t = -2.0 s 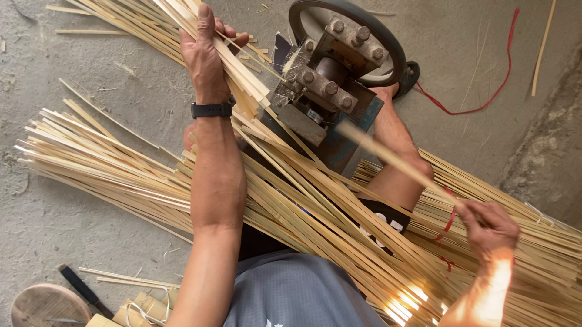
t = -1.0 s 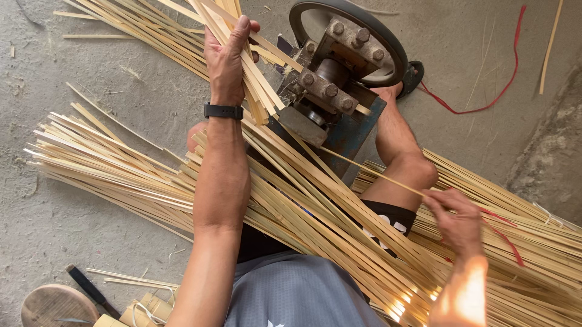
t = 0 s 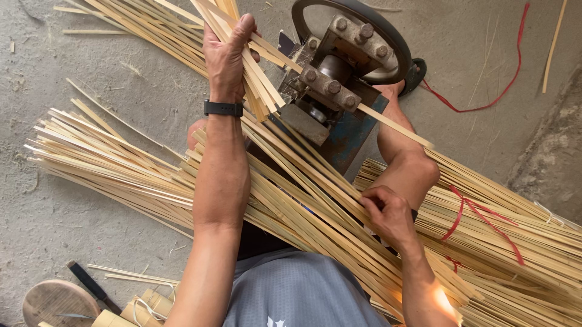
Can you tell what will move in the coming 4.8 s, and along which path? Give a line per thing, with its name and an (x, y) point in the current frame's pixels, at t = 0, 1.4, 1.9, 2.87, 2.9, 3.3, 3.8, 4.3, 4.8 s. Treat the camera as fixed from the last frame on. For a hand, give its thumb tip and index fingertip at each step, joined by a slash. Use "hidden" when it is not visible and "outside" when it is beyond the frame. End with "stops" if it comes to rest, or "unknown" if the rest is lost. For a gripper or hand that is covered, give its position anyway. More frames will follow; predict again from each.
bunch of pale bamboo strips: (239, 51) (224, 40) (233, 41) (214, 36) (213, 36) (233, 44) (230, 45) (209, 39) (232, 47)
thin bamboo strip: hidden (442, 181) (393, 133) hidden hidden hidden hidden hidden hidden
thin bamboo strip: hidden hidden hidden (430, 162) (426, 157) (362, 109) (235, 24) hidden hidden
thin bamboo strip: hidden hidden hidden hidden hidden hidden (428, 185) (433, 165) (395, 139)
left hand: (245, 24)/(232, 7) (236, 21)/(226, 7) (249, 26)/(232, 14) (219, 15)/(219, 18) (219, 15)/(217, 18) (242, 25)/(228, 16) (233, 16)/(225, 12) (225, 26)/(223, 25) (254, 33)/(242, 19)
right hand: (364, 199)/(365, 197) (499, 220)/(503, 221) (411, 172)/(426, 164) (442, 177)/(452, 171) (436, 174)/(445, 166) (356, 196)/(358, 193) (471, 198)/(474, 202) (477, 190)/(481, 190) (431, 170)/(436, 165)

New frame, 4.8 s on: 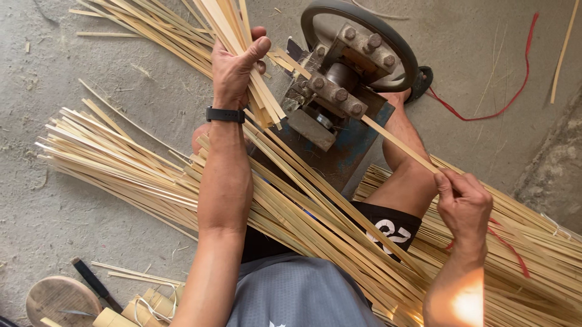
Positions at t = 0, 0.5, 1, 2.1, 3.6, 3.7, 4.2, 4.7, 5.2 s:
bunch of pale bamboo strips: (242, 53) (246, 54) (242, 54) (245, 51) (247, 52) (246, 52) (221, 46) (236, 54) (243, 53)
thin bamboo strip: (400, 145) (279, 59) (248, 38) hidden hidden hidden hidden hidden hidden
thin bamboo strip: hidden hidden hidden hidden (402, 208) (416, 205) (448, 181) (378, 131) (257, 39)
left hand: (264, 40)/(252, 26) (258, 33)/(251, 26) (248, 27)/(245, 28) (262, 36)/(250, 27) (260, 38)/(244, 22) (259, 34)/(243, 22) (227, 28)/(220, 24) (256, 43)/(243, 29) (257, 36)/(241, 26)
right hand: (436, 177)/(441, 173) (411, 187)/(414, 181) (384, 200)/(385, 199) (366, 206)/(369, 196) (396, 211)/(393, 208) (428, 213)/(426, 209) (486, 205)/(491, 209) (404, 175)/(413, 170) (353, 209)/(355, 204)

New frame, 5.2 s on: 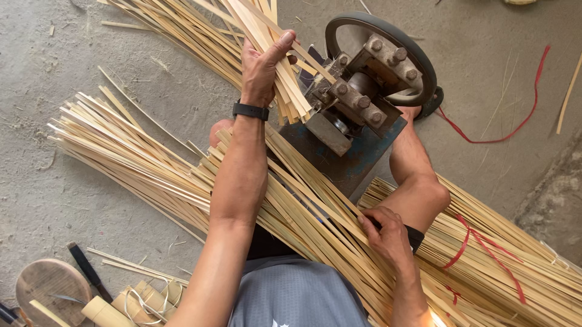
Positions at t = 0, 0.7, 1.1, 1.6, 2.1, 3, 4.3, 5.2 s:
bunch of pale bamboo strips: (271, 53) (120, 98) (112, 161) (137, 152) hidden hidden hidden hidden
large bundle of yellowish bamboo strips: (323, 229) (323, 229) (323, 229) (323, 229) (323, 229) (333, 221) (412, 198) (400, 199)
small bunch of pale bamboo strips: hidden hidden hidden hidden hidden (309, 34) (282, 24) (275, 27)
thin bamboo strip: hidden hidden hidden (420, 200) (444, 171) hidden hidden hidden
left hand: (288, 38)/(272, 27) (130, 87)/(138, 88) (171, 182)/(145, 182) (175, 147)/(148, 149) (308, 18)/outside (303, 16)/(310, 21) (293, 22)/(296, 14) (291, 30)/(289, 29)
right hand: (361, 217)/(363, 212) (366, 210)/(368, 206) (369, 210)/(371, 209) (449, 224)/(452, 221) (466, 194)/(468, 189) (311, 249)/(338, 194) (390, 198)/(399, 184) (463, 189)/(470, 186)

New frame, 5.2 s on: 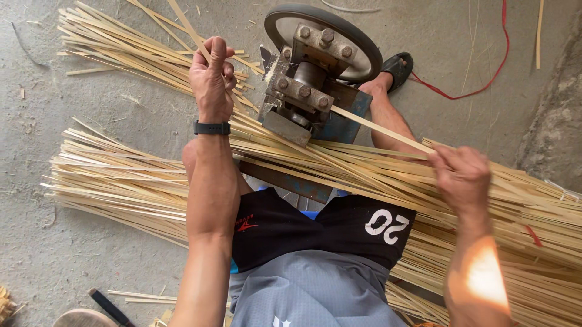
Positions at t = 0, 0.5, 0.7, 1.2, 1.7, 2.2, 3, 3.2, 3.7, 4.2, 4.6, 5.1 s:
small bunch of pale bamboo strips: (200, 44) (212, 48) (209, 48) (192, 57) (202, 54) (224, 44) (212, 60) (210, 62) (214, 54) (217, 54) (200, 63) (211, 63)
thin bamboo strip: (409, 143) (275, 77) (211, 46) hidden hidden hidden hidden hidden hidden hidden hidden hidden
thin bamboo strip: hidden hidden hidden (433, 177) (421, 136) (292, 71) hidden hidden hidden hidden hidden hidden
thin bamboo strip: hidden hidden hidden hidden hidden hidden (417, 182) (440, 165) (380, 127) (240, 56) hidden hidden
thin bamboo strip: hidden hidden hidden hidden hidden hidden hidden hidden hidden hidden (441, 150) (351, 112)
left hand: (214, 43)/(216, 42) (197, 39)/(219, 32) (195, 36)/(217, 28) (165, 45)/(181, 27) (210, 42)/(218, 47) (228, 30)/(238, 35) (191, 35)/(205, 25) (188, 39)/(204, 31) (228, 41)/(229, 37) (217, 33)/(229, 34) (173, 35)/(195, 31) (213, 37)/(219, 41)
right hand: (429, 154)/(435, 149) (358, 176)/(363, 171) (361, 176)/(365, 171) (445, 180)/(447, 176) (450, 154)/(451, 150) (379, 188)/(386, 172) (428, 188)/(429, 184) (471, 176)/(476, 177) (393, 149)/(398, 136) (388, 170)/(392, 167) (473, 170)/(480, 165) (357, 168)/(363, 155)

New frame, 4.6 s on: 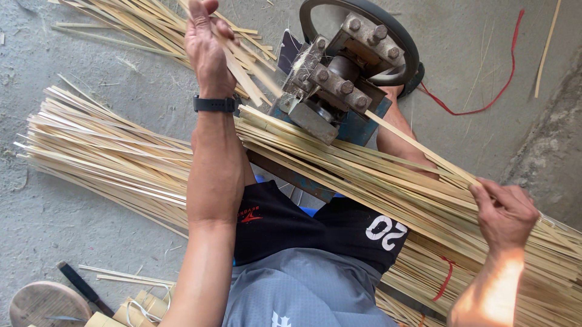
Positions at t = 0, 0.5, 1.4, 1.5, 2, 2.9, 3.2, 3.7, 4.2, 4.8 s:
small bunch of pale bamboo strips: (218, 41) (231, 42) (223, 45) (223, 46) (239, 45) (229, 49) (227, 48) (243, 48) (228, 49) (236, 48)
thin bamboo strip: (446, 164) (368, 115) hidden hidden hidden hidden hidden hidden hidden hidden
thin bamboo strip: hidden hidden (452, 162) (451, 165) (385, 129) (252, 44) hidden hidden hidden hidden
thin bamboo strip: hidden hidden hidden hidden hidden (448, 176) (438, 163) (366, 114) (252, 39) hidden
thin bamboo strip: hidden hidden hidden hidden hidden hidden hidden hidden (429, 156) (392, 131)
left hand: (194, 5)/(217, 5) (239, 14)/(243, 20) (198, 10)/(219, 12) (206, 11)/(225, 14) (254, 21)/(250, 16) (215, 8)/(229, 12) (214, 13)/(225, 14) (252, 15)/(252, 14) (219, 8)/(233, 16) (225, 12)/(239, 9)
right hand: (474, 187)/(481, 183) (365, 172)/(373, 160) (478, 187)/(481, 180) (477, 190)/(481, 182) (395, 167)/(399, 156) (489, 203)/(495, 201) (465, 188)/(471, 183) (384, 169)/(387, 165) (438, 154)/(441, 157) (395, 134)/(399, 130)

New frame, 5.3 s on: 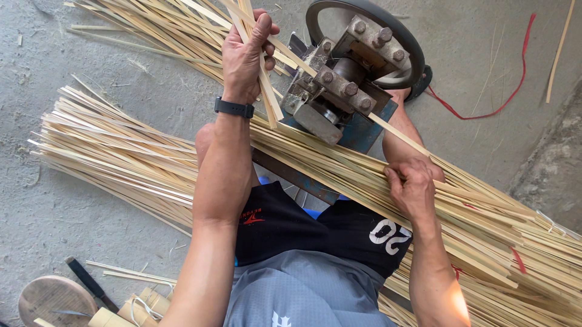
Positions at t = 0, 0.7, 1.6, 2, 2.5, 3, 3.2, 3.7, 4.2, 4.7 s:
small bunch of pale bamboo strips: (253, 50) (237, 47) (242, 46) (253, 46) (247, 40) (220, 38) (225, 25) (233, 10) (235, 14) (213, 11)
thin bamboo strip: (371, 116) (247, 39) hidden hidden hidden hidden hidden hidden hidden hidden
thin bamboo strip: hidden hidden (449, 169) (374, 119) (253, 32) hidden hidden hidden hidden hidden
thin bamboo strip: hidden hidden hidden hidden (445, 190) (451, 172) (430, 161) (271, 44) (214, 2) hidden
left hand: (262, 21)/(264, 14) (224, 12)/(243, 12) (267, 32)/(247, 10) (263, 22)/(261, 12) (254, 18)/(256, 11) (223, 12)/(227, 17) (244, 22)/(237, 10) (248, 15)/(247, 10) (248, 16)/(248, 12) (216, 7)/(223, 12)
right hand: (386, 169)/(389, 167) (388, 191)/(389, 183) (478, 183)/(480, 182) (395, 170)/(399, 165) (453, 196)/(455, 189) (480, 190)/(484, 191) (434, 176)/(445, 167) (387, 176)/(392, 172) (385, 191)/(395, 185) (447, 203)/(451, 198)

